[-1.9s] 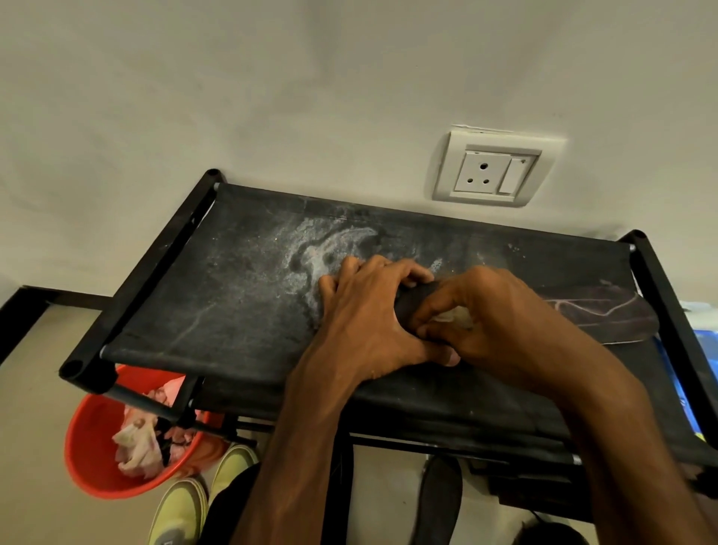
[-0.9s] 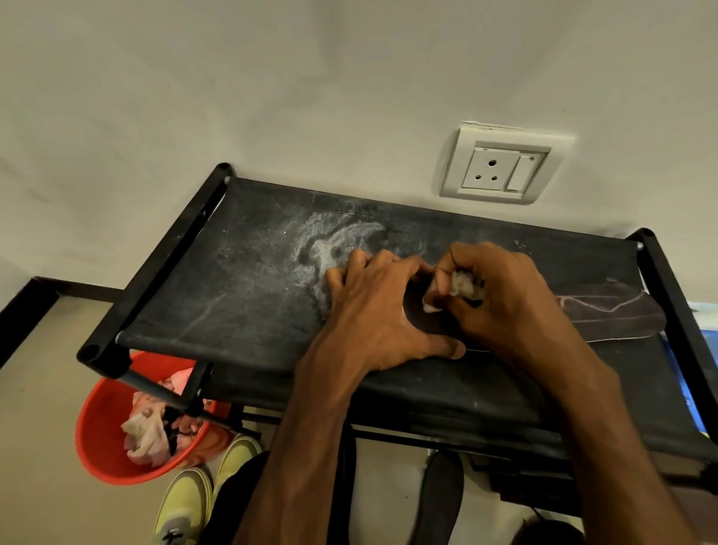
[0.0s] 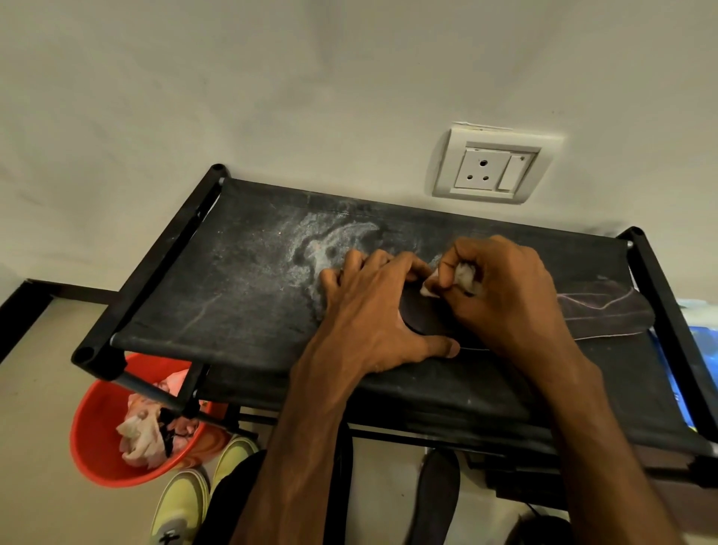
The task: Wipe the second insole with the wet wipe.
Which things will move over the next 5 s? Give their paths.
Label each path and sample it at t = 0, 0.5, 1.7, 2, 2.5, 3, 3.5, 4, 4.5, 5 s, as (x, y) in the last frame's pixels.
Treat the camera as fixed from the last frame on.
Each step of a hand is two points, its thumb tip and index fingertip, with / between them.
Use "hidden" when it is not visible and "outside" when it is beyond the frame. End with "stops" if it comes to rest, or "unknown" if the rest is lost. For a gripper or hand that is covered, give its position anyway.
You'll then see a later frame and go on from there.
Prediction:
white wet wipe: (459, 278) (484, 271) (443, 287) (474, 319) (460, 301) (454, 278) (464, 294) (450, 293) (471, 301) (497, 331)
dark insole with pink scribbles: (564, 309) (492, 313) (560, 304) (461, 293) (434, 312) (435, 309) (430, 310) (427, 314) (439, 302) (460, 302)
right hand: (438, 286)/(447, 283) (470, 266)/(469, 253) (423, 285)/(418, 270) (451, 331)/(442, 321) (439, 310)/(432, 296) (435, 279)/(436, 262) (441, 302)/(438, 286) (430, 296)/(427, 279) (447, 310)/(446, 294) (478, 350)/(473, 339)

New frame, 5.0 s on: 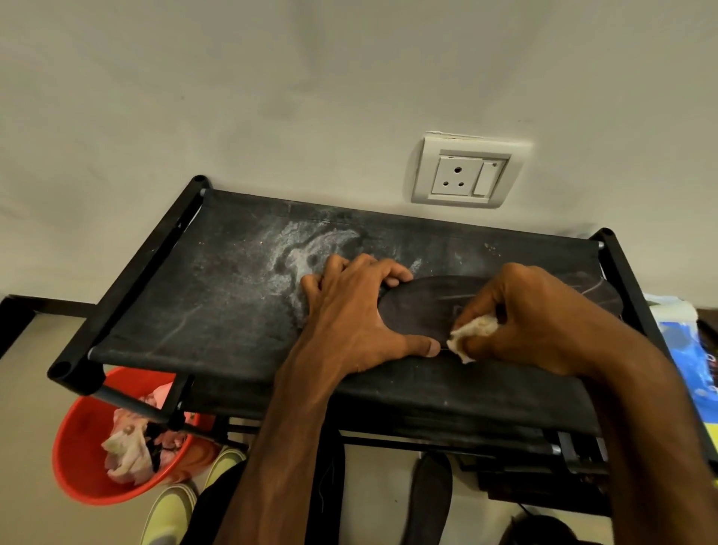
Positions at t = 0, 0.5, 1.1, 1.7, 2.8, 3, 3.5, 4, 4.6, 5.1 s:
white wet wipe: (472, 333) (526, 296) (528, 319) (503, 317) (456, 290) (452, 299) (466, 306) (469, 309) (455, 283) (473, 307)
dark insole with pink scribbles: (438, 306) (471, 310) (468, 303) (452, 307) (428, 316) (428, 319) (428, 310) (429, 309) (433, 314) (435, 308)
left hand: (446, 348)/(413, 278) (457, 351)/(427, 262) (470, 351)/(430, 271) (474, 357)/(437, 273) (464, 355)/(428, 267) (465, 356)/(428, 278) stops
right hand: (455, 352)/(450, 341) (504, 295)/(503, 287) (502, 318)/(507, 302) (477, 309)/(472, 296) (442, 296)/(422, 281) (445, 302)/(421, 291) (442, 317)/(436, 299) (446, 314)/(439, 310) (432, 282)/(431, 271) (447, 312)/(448, 301)

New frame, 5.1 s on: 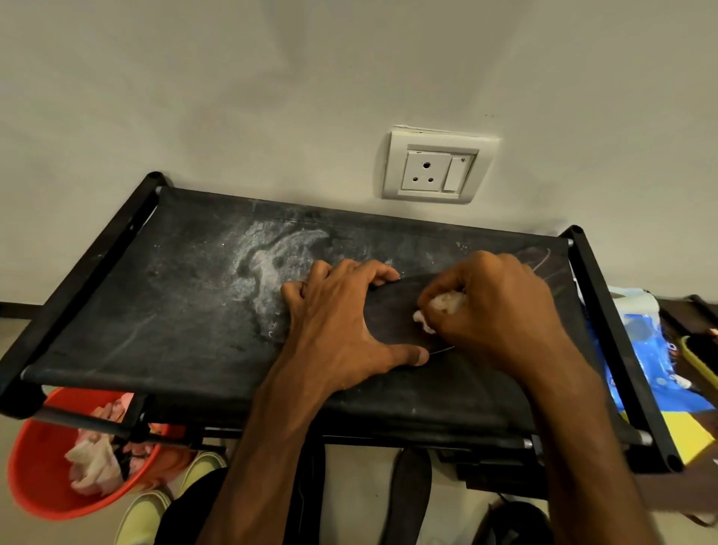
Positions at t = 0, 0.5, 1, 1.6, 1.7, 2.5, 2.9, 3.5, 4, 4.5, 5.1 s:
white wet wipe: (442, 306) (444, 316) (419, 281) (528, 284) (512, 308) (493, 321) (467, 332) (491, 330) (493, 316) (475, 322) (452, 319)
dark insole with pink scribbles: (404, 308) (405, 305) (396, 314) (425, 310) (424, 308) (425, 307) (421, 302) (426, 308) (426, 306) (423, 304) (413, 303)
right hand: (416, 311)/(418, 300) (420, 320)/(424, 318) (399, 276)/(399, 268) (506, 282)/(504, 279) (498, 303)/(495, 297) (472, 323)/(470, 299) (443, 334)/(433, 320) (461, 321)/(460, 322) (464, 311)/(469, 311) (446, 319)/(447, 323) (431, 312)/(432, 325)

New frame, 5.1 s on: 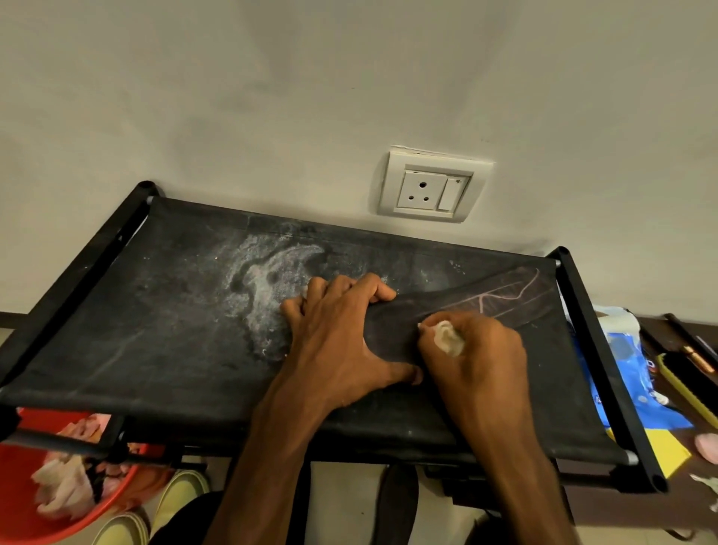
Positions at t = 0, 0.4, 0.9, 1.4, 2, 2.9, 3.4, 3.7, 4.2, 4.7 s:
white wet wipe: (447, 337) (447, 309) (438, 301) (460, 317) (491, 319) (463, 334) (446, 341) (435, 314) (427, 307) (441, 319)
dark insole with pink scribbles: (408, 320) (407, 322) (402, 325) (413, 327) (421, 326) (417, 325) (411, 326) (403, 334) (399, 334) (404, 331)
left hand: (425, 375)/(396, 298) (430, 379)/(397, 299) (430, 380)/(399, 301) (432, 378)/(396, 299) (431, 375)/(398, 295) (440, 377)/(405, 292) (438, 382)/(406, 297) stops
right hand: (426, 330)/(427, 343) (432, 303)/(437, 322) (424, 292)/(426, 299) (432, 314)/(435, 313) (472, 316)/(466, 310) (446, 345)/(448, 327) (417, 347)/(425, 337) (411, 309)/(419, 306) (408, 301)/(411, 296) (419, 318)/(425, 311)

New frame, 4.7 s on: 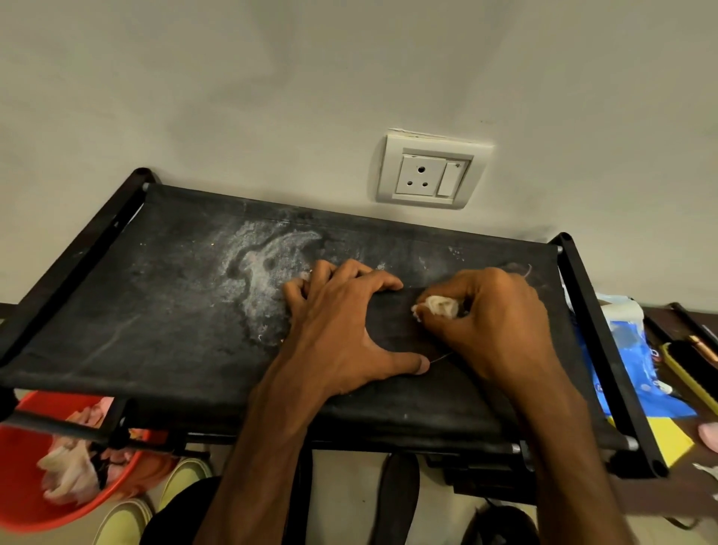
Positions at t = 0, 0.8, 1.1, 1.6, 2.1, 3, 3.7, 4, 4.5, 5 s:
white wet wipe: (439, 306) (443, 297) (458, 332) (495, 294) (467, 311) (463, 303) (462, 296) (475, 328) (468, 297) (477, 300)
dark insole with pink scribbles: (402, 318) (407, 319) (416, 314) (445, 317) (423, 325) (423, 324) (422, 321) (428, 320) stops
left hand: (438, 367)/(406, 284) (437, 365)/(406, 280) (437, 365)/(408, 278) (468, 360)/(427, 273) (457, 362)/(427, 282) stops
right hand: (417, 305)/(423, 298) (422, 293)/(428, 287) (431, 343)/(431, 335) (480, 287)/(480, 272) (438, 308)/(435, 298) (436, 294)/(439, 284) (440, 289)/(440, 283) (447, 334)/(452, 330) (444, 295)/(444, 296) (448, 296)/(454, 297)

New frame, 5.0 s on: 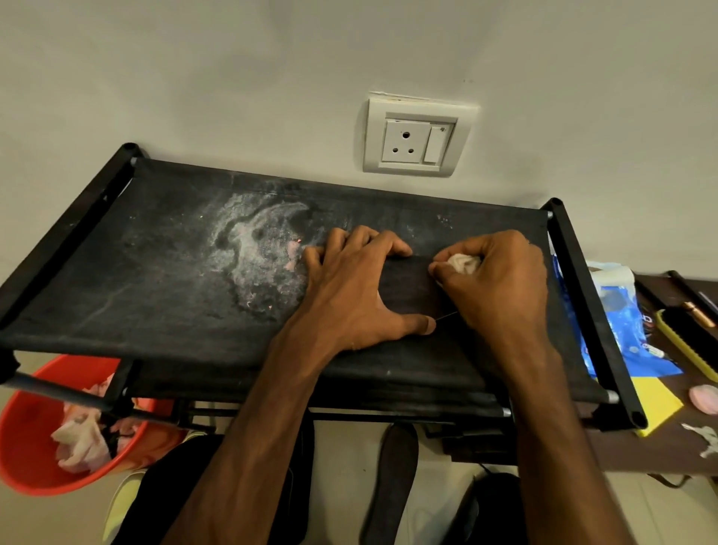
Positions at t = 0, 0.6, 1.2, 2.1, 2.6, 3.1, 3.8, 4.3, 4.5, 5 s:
white wet wipe: (461, 264) (466, 268) (480, 293) (491, 289) (447, 279) (419, 289) (398, 273) (494, 271) (460, 266) (453, 301)
dark insole with pink scribbles: (413, 287) (416, 286) (420, 283) (420, 283) (402, 283) (384, 276) (386, 292) (393, 295) (407, 292) (406, 294)
left hand: (439, 326)/(413, 250) (440, 328)/(415, 252) (438, 325)/(412, 249) (438, 327)/(414, 249) (424, 330)/(407, 239) (422, 326)/(404, 243) (416, 327)/(398, 243) (382, 334)/(386, 247) (430, 335)/(417, 238) (433, 331)/(418, 261)
right hand: (433, 261)/(439, 262) (439, 266)/(441, 266) (448, 301)/(454, 296) (458, 297)/(465, 296) (427, 282)/(423, 277) (400, 290)/(393, 274) (390, 277)/(376, 262) (464, 261)/(465, 263) (435, 266)/(432, 261) (433, 307)/(425, 305)

